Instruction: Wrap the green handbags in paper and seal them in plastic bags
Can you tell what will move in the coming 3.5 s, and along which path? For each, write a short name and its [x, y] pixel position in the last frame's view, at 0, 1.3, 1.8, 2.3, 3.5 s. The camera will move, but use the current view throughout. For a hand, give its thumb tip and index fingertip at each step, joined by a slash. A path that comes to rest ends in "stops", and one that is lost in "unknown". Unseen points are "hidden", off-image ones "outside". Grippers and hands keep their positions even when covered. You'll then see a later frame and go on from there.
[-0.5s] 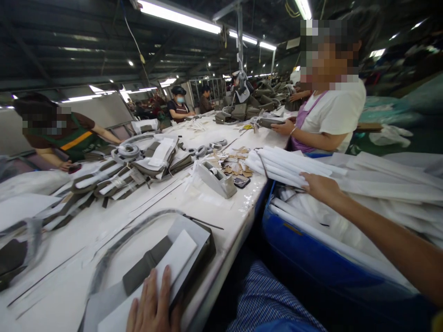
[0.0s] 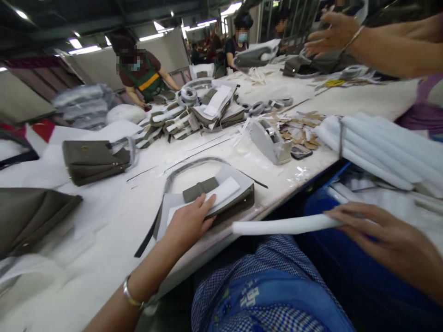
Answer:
green handbag with paper and foam padding: [208, 198] [198, 206] [201, 206] [198, 206] [189, 203]
left hand: [209, 216]/[213, 196] [213, 218]/[222, 198] [208, 217]/[222, 199] [212, 216]/[211, 201] [198, 214]/[194, 197]

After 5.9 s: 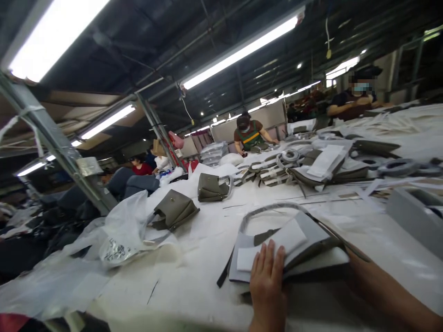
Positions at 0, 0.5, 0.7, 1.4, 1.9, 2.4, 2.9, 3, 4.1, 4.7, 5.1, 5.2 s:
green handbag with paper and foam padding: [280, 249] [280, 255] [283, 252] [293, 261] [296, 259] [302, 266] [313, 267] [308, 266] stops
clear plastic wrapping strip: hidden outside outside outside outside [340, 247] [320, 230] [316, 227] [314, 224] [316, 224] [318, 222] [320, 222]
left hand: [271, 280]/[280, 248] [277, 276]/[291, 251] [283, 273]/[294, 247] [314, 283]/[324, 264] [315, 286]/[330, 270] [321, 296]/[339, 284] [332, 294]/[336, 281] [333, 293]/[336, 280] [327, 295]/[337, 280] stops
right hand: [326, 264]/[316, 242] [331, 282]/[321, 275] [337, 297]/[325, 275] [362, 288]/[330, 262] [366, 290]/[337, 269] [333, 247]/[328, 247] unknown

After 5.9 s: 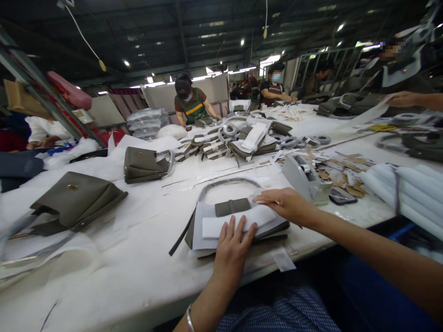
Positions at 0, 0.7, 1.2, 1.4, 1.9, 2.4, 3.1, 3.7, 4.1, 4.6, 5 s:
clear plastic wrapping strip: [258, 201] [264, 214] [272, 235] [264, 215] [270, 216] [279, 256] [283, 265] [273, 227] [268, 225] [268, 223] [266, 221]
left hand: [244, 238]/[255, 225] [251, 242]/[256, 224] [265, 247]/[272, 228] [264, 245]/[271, 227] [263, 244]/[270, 228] [264, 244]/[270, 226] [263, 244]/[270, 226] [261, 244]/[270, 232] [262, 243]/[268, 234] [263, 243]/[265, 225] [258, 241]/[266, 224]
right hand: [261, 201]/[253, 202] [276, 236]/[261, 229] [281, 242]/[274, 240] [258, 207]/[251, 202] [279, 216]/[268, 208] [293, 261]/[278, 255] [306, 286]/[289, 277] [283, 224]/[276, 227] [263, 215]/[265, 217] [262, 217]/[264, 217] [313, 174]/[310, 171]

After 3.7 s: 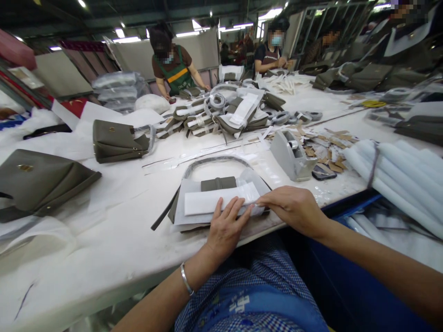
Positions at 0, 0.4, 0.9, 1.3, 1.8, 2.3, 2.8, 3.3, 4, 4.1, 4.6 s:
piece of clear tape: hidden hidden hidden hidden hidden [316, 167] [314, 179] [261, 210] [250, 205] [249, 204] [247, 200]
right hand: [265, 201]/[258, 203] [247, 193]/[248, 194] [246, 194]/[247, 194] [300, 150]/[298, 147] unknown

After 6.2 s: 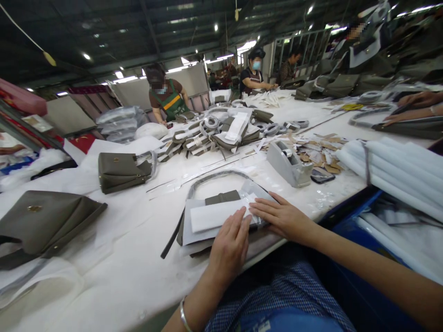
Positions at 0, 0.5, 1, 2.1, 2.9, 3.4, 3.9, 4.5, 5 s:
green handbag with paper and foam padding: [223, 215] [224, 205] [207, 200] [207, 198] [206, 192] [219, 189] [208, 177] [189, 183] [226, 206]
clear plastic wrapping strip: [252, 208] [249, 194] [219, 176] [219, 177] [227, 174] [239, 175] [222, 158] [200, 160] [251, 192]
clear plastic wrapping strip: hidden hidden hidden [273, 251] [248, 191] [284, 240] [262, 256] [222, 252] [223, 274]
left hand: [243, 233]/[250, 216] [212, 235]/[219, 218] [202, 235]/[194, 218] [196, 234]/[188, 217] [193, 223]/[202, 202] [209, 216]/[219, 202] [192, 210]/[189, 191] [175, 218]/[166, 201] [208, 237]/[214, 224]
right hand: [268, 222]/[249, 211] [259, 225]/[252, 205] [235, 223]/[240, 186] [262, 200]/[258, 193] [257, 192]/[250, 188] [263, 209]/[255, 208] [234, 223]/[222, 215] [218, 212]/[213, 194] [228, 266]/[217, 256]

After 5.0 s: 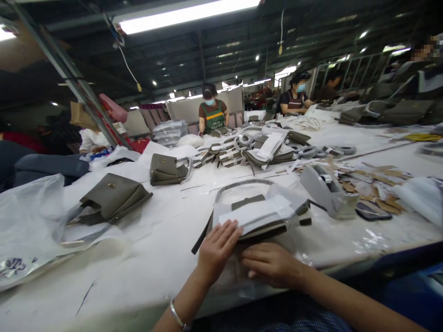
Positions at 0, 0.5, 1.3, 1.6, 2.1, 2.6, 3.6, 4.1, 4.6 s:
green handbag with paper and foam padding: [255, 217] [256, 229] [252, 226] [258, 227] [260, 227] [255, 230] [258, 222] stops
clear plastic wrapping strip: [282, 208] [282, 212] [282, 217] [287, 223] [286, 222] [285, 220] [284, 217] [288, 217] [289, 219]
clear plastic wrapping strip: [246, 281] [235, 200] [223, 200] [229, 226] [232, 227] [232, 224] [239, 275] [242, 275] [238, 264]
left hand: [234, 241]/[242, 231] [240, 256]/[251, 246] [238, 254]/[249, 244] [239, 254]/[246, 242] [235, 253]/[233, 235] [236, 253]/[240, 237] [238, 253]/[244, 238] [242, 253]/[245, 235] [242, 253]/[247, 235]
right hand: [251, 275]/[241, 262] [236, 201]/[244, 200] [222, 207]/[222, 206] [237, 232]/[228, 234] [242, 243]/[231, 243] [237, 218]/[236, 212] [254, 282]/[243, 275] [267, 322]/[256, 321] [248, 276]/[242, 270]

